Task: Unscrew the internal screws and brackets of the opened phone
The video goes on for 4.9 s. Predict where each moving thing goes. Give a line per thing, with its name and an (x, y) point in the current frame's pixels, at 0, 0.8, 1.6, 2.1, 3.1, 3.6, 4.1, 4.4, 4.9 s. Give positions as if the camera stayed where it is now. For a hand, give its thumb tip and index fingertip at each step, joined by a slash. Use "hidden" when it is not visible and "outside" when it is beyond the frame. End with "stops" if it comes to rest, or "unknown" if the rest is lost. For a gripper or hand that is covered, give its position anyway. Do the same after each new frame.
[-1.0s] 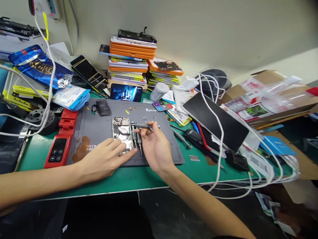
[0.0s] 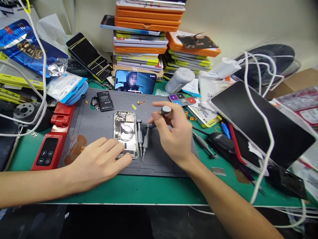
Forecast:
dark grey precision screwdriver: (160, 117) (164, 124) (140, 142) (133, 143) (131, 147) (133, 144) (142, 147) (150, 145) (139, 146)
left hand: (120, 155)/(123, 157) (122, 161)/(126, 156) (126, 168)/(126, 155) (125, 167)/(125, 156) (125, 167)/(126, 155) (124, 165)/(125, 156) (125, 160)/(115, 161) (121, 159)/(118, 160) (120, 161)/(122, 160)
right hand: (154, 114)/(153, 107) (165, 119)/(170, 106) (133, 150)/(140, 135) (130, 149)/(133, 135) (140, 153)/(133, 140) (135, 153)/(136, 136) (141, 155)/(146, 135) (146, 149)/(155, 127) (136, 155)/(139, 137)

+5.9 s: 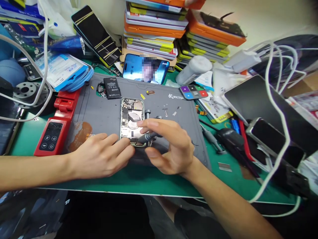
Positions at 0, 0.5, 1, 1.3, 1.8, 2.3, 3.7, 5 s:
dark grey precision screwdriver: (148, 137) (161, 138) (168, 138) (157, 132) (163, 129) (161, 135) (162, 130) (156, 135)
left hand: (128, 152)/(122, 152) (130, 151)/(128, 151) (129, 153)/(132, 154) (129, 152)/(128, 155) (130, 151)/(128, 154) (127, 151)/(129, 153) (129, 151)/(124, 156) (131, 151)/(130, 152)
right hand: (149, 148)/(151, 125) (156, 147)/(172, 125) (162, 143)/(177, 120) (151, 141)/(161, 119) (155, 137)/(172, 115) (155, 140)/(167, 118) (152, 135)/(158, 125) (154, 138)/(149, 124)

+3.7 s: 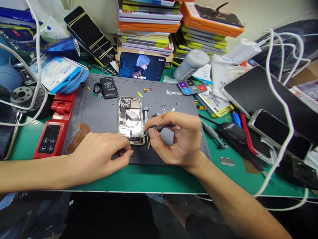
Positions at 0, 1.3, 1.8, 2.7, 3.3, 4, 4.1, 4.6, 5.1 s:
dark grey precision screwdriver: (158, 128) (153, 133) (185, 132) (195, 120) (169, 132) (158, 141) stops
left hand: (127, 151)/(123, 155) (129, 150)/(129, 152) (135, 142)/(136, 144) (136, 138)/(134, 140) (136, 138)/(138, 135) (136, 138)/(133, 139) (135, 138)/(134, 139) (135, 138)/(136, 138) (135, 135)/(136, 135)
right hand: (149, 133)/(153, 123) (152, 136)/(144, 123) (173, 131)/(196, 111) (189, 121)/(213, 95) (154, 137)/(164, 121) (144, 142)/(146, 145) (143, 143)/(147, 146) (151, 144)/(149, 144) (157, 143)/(148, 140)

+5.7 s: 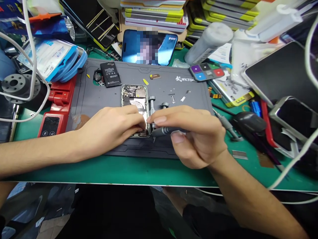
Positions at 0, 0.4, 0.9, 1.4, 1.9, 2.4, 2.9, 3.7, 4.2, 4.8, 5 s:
dark grey precision screwdriver: (166, 131) (184, 118) (192, 113) (189, 116) (200, 110) (201, 91) (185, 94) (164, 114) (146, 120) (145, 123) (143, 122)
small black and silver phone speaker module: hidden hidden hidden hidden hidden (140, 128) (101, 111) (98, 111) stops
left hand: (139, 127)/(141, 127) (141, 130)/(142, 130) (140, 131)/(140, 132) (139, 131)/(139, 132) (140, 131)/(138, 127) (138, 124)/(141, 127) (103, 102)/(99, 106) (134, 167)/(125, 145) (136, 167)/(126, 145) stops
right hand: (165, 133)/(149, 126) (167, 122)/(178, 106) (176, 117)/(210, 93) (171, 116)/(181, 99) (186, 112)/(204, 89) (194, 93)/(221, 61) (168, 102)/(195, 65) (151, 126)/(176, 89) (141, 130)/(150, 103) (140, 132)/(150, 109) (139, 132)/(147, 107)

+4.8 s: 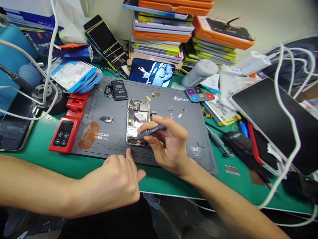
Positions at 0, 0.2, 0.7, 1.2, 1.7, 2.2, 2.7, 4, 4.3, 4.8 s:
dark grey precision screwdriver: (150, 131) (149, 131) (147, 136) (149, 127) (160, 122) (189, 109) (173, 132) (169, 135) stops
left hand: (139, 172)/(131, 151) (141, 172)/(131, 151) (137, 159)/(123, 158) (131, 136)/(125, 136) (129, 137)/(132, 137) (129, 137)/(129, 136) (126, 136)/(131, 135) (125, 137)/(132, 136) (126, 137)/(131, 136) (126, 136)/(129, 137)
right hand: (145, 140)/(156, 120) (144, 139)/(154, 119) (147, 144)/(142, 127) (144, 144)/(155, 118) (149, 136)/(172, 111) (186, 111)/(188, 89) (174, 122)/(170, 118) (166, 120)/(168, 119) (161, 120)/(170, 128) (160, 121)/(168, 126)

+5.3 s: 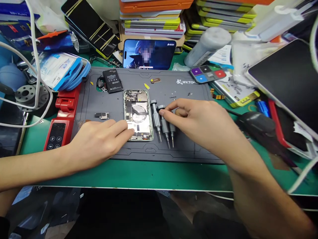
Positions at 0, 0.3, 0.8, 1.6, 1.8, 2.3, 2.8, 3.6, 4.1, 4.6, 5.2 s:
grey precision screwdriver with round cap: (164, 125) (167, 121) (180, 106) (178, 96) (174, 97) (162, 109) (145, 107) (139, 110) stops
left hand: (120, 132)/(127, 132) (119, 133)/(126, 133) (126, 133)/(127, 133) (134, 138)/(126, 132) (131, 138)/(119, 140) (131, 142)/(121, 137) (132, 148)/(116, 143) (132, 144)/(120, 137) (132, 145)/(120, 136) (131, 144)/(121, 135) (130, 144)/(116, 145)
right hand: (163, 112)/(166, 118) (166, 108)/(172, 116) (187, 90)/(189, 98) (175, 96)/(181, 74) (165, 104)/(189, 67) (145, 121)/(176, 91) (137, 119)/(152, 87) (135, 121)/(140, 95) (135, 120)/(139, 95) (137, 122)/(142, 96) (137, 120)/(142, 94)

